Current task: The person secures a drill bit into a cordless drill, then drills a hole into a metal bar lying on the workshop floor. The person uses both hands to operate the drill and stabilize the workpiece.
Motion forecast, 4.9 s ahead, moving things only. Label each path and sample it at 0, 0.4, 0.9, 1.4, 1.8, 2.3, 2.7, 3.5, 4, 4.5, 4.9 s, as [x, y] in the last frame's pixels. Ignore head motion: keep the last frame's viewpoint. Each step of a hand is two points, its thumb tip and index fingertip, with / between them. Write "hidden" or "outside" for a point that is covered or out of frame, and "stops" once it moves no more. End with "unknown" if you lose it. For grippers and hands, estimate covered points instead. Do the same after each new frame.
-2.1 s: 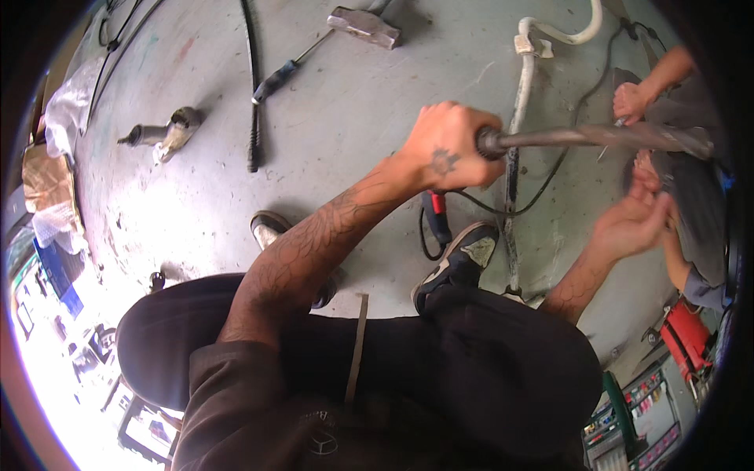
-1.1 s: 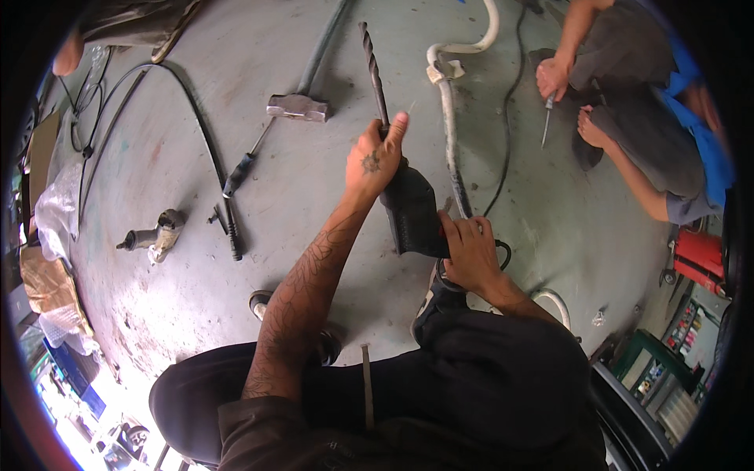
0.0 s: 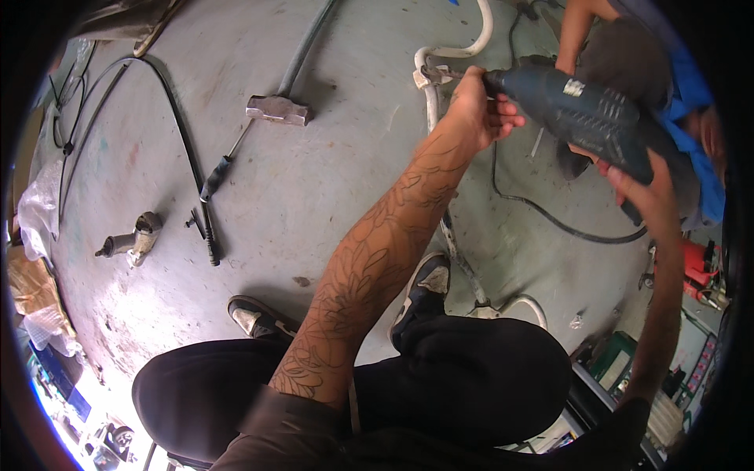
dark blue electric drill with long bit: [571, 108] [587, 50] [528, 73] [509, 57] [508, 41] [505, 30] [506, 41] [430, 39] [404, 39] [413, 36] [456, 24]
left hand: [477, 71]/[501, 99] [475, 160]/[496, 183] [401, 389]/[420, 409] [582, 73]/[484, 34] [538, 25]/[465, 45] [534, 14]/[493, 37] [534, 27]/[496, 49] [406, 35]/[390, 77] [374, 30]/[357, 77] [383, 16]/[370, 68] [455, 4]/[436, 55]
right hand: [612, 170]/[605, 152] [624, 80]/[610, 97] [554, 114]/[550, 131] [515, 134]/[517, 144] [576, 102]/[568, 100] [582, 92]/[564, 91] [580, 99]/[560, 91] [529, 86]/[509, 51] [484, 78]/[474, 56] [482, 73]/[480, 45] [554, 68]/[536, 39]

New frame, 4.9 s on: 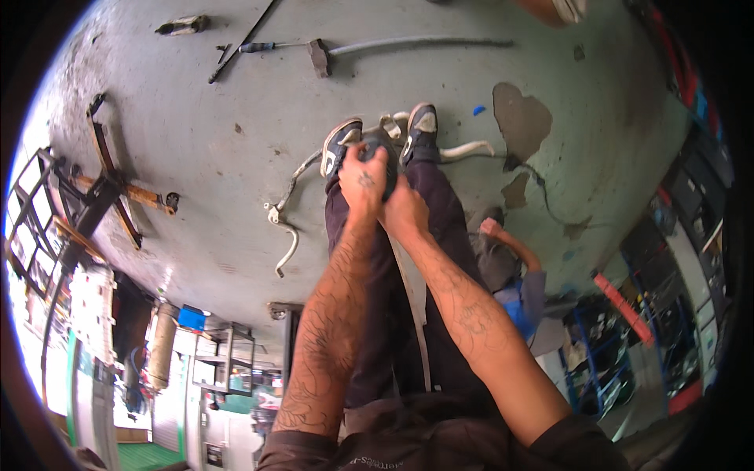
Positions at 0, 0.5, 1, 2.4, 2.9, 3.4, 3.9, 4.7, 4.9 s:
dark blue electric drill with long bit: [379, 151] [411, 162] [409, 167] [411, 137] [386, 126] [380, 118] [433, 102] [439, 120] [444, 121]
left hand: [384, 150]/[364, 146] [413, 167]/[394, 169] [416, 169]/[397, 172] [387, 119]/[378, 120] [403, 117]/[396, 118] [392, 109]/[382, 112] [417, 210]/[400, 195] [400, 128]/[402, 136] [397, 122]/[402, 125]
right hand: [372, 198]/[397, 185] [435, 207]/[439, 178] [433, 206]/[442, 177] [415, 158]/[421, 142] [422, 156]/[433, 138] [408, 140]/[426, 126] [456, 135]/[454, 127] [468, 147]/[462, 135] [474, 150]/[467, 139]

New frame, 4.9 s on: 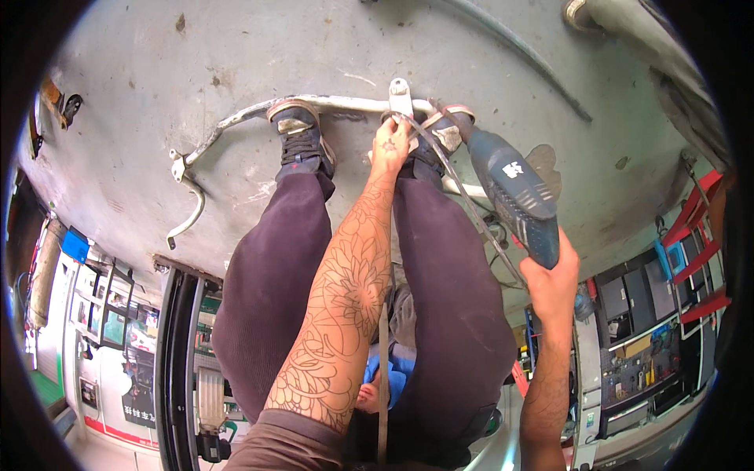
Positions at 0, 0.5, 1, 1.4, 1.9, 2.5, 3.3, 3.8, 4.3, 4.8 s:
dark blue electric drill with long bit: [514, 186] [505, 196] [512, 196] [524, 196] [516, 193] [523, 189] [487, 175] [496, 162] [485, 168] [506, 158]
bent white metal bar with brackets: [324, 101] [327, 100] [329, 102] [333, 101] [324, 107] [331, 105] [254, 129] [254, 129] [254, 129] [340, 112]
left hand: [410, 116]/[410, 119] [418, 108]/[417, 124] [421, 108]/[421, 114] [425, 119]/[420, 124] [372, 133]/[377, 133] [377, 123]/[385, 120] [437, 179]/[434, 168] [473, 300]/[467, 285] [445, 189]/[419, 159] [427, 130]/[405, 121]
right hand: [531, 259]/[529, 234] [518, 265]/[524, 238] [523, 263]/[527, 238] [534, 263]/[535, 239] [530, 263]/[532, 239] [545, 255]/[547, 227] [515, 229]/[522, 189] [514, 206]/[521, 178] [497, 222]/[508, 192] [520, 213]/[524, 190]

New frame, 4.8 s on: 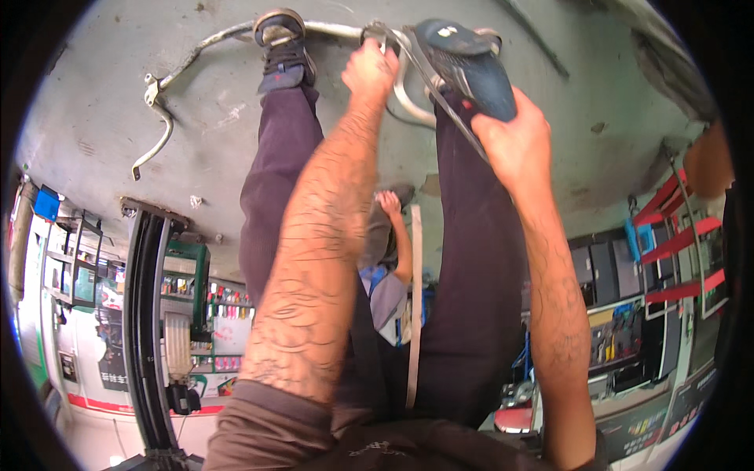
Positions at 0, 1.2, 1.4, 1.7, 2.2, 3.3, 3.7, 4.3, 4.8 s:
dark blue electric drill with long bit: [465, 65] [444, 101] [458, 88] [451, 66] [439, 94] [443, 107] [449, 101] [448, 115] [459, 110]
bent white metal bar with brackets: [309, 27] [233, 38] stops
left hand: [395, 53]/[374, 47] [428, 180]/[396, 155] [419, 125]/[411, 115] [438, 116]/[437, 113] [463, 112]/[443, 120] [471, 142]/[450, 138] [484, 148]/[471, 139] [461, 163]/[458, 158] [439, 162]/[434, 151]
right hand: [480, 114]/[485, 98] [483, 145]/[484, 107] [506, 132]/[499, 91] [502, 97]/[491, 63] [473, 136]/[483, 99] [477, 145]/[486, 106] [489, 139]/[490, 105] [493, 162]/[488, 117] [502, 159]/[500, 114]

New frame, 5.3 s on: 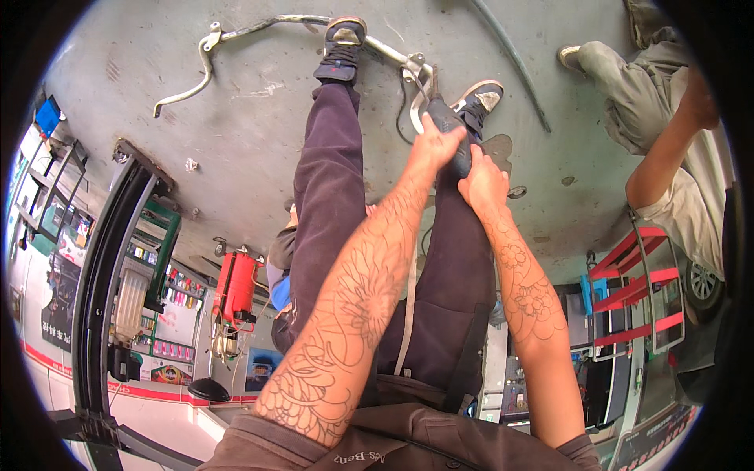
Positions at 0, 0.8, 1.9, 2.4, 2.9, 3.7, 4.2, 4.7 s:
dark blue electric drill with long bit: [450, 132] [452, 115] [458, 113] [455, 107] [454, 117] [443, 134] [458, 128] [466, 157]
left hand: [461, 127]/[428, 116] [472, 126]/[434, 121] [483, 119]/[446, 121] [479, 114]/[441, 111] [474, 124]/[438, 121] [392, 116]/[381, 104] [414, 117]/[409, 118] [446, 87]/[446, 96]
right hand: [471, 180]/[476, 149] [472, 159]/[485, 135] [497, 156]/[499, 130] [489, 154]/[494, 129] [488, 165]/[491, 136] [463, 168]/[469, 150] [471, 169]/[478, 147] [493, 192]/[495, 159]

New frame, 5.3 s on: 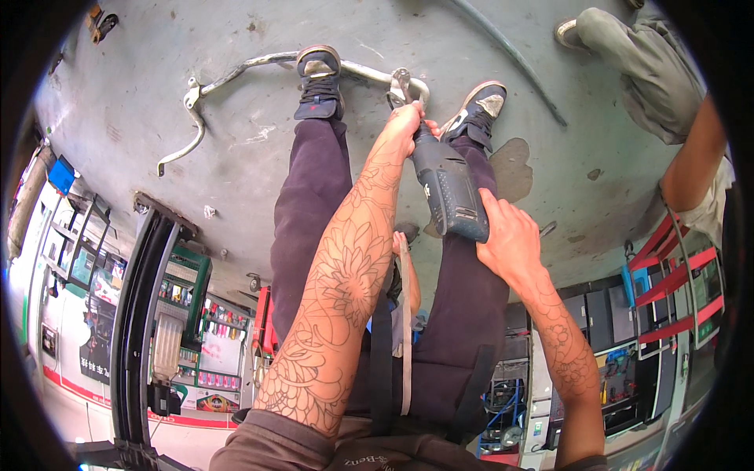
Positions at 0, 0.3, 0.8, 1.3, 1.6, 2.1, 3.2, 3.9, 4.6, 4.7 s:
dark blue electric drill with long bit: [449, 186] [451, 181] [426, 156] [408, 130] [410, 115] [409, 116] [405, 113] [449, 107] [224, 63] [183, 70]
left hand: [416, 104]/[421, 115] [422, 98]/[428, 110] [395, 104]/[398, 118] [452, 148]/[417, 123] [462, 133]/[431, 111] [458, 131]/[429, 108] [454, 122]/[421, 111] [482, 134]/[428, 101] [377, 288]/[378, 268] [365, 297]/[366, 279]
right hand: [488, 234]/[485, 191] [490, 227]/[489, 185] [445, 212]/[455, 178] [429, 190]/[450, 169] [437, 172]/[458, 154] [434, 171]/[455, 158] [432, 170]/[457, 157] [451, 147]/[462, 139] [285, 171]/[253, 129] [310, 238]/[292, 204]

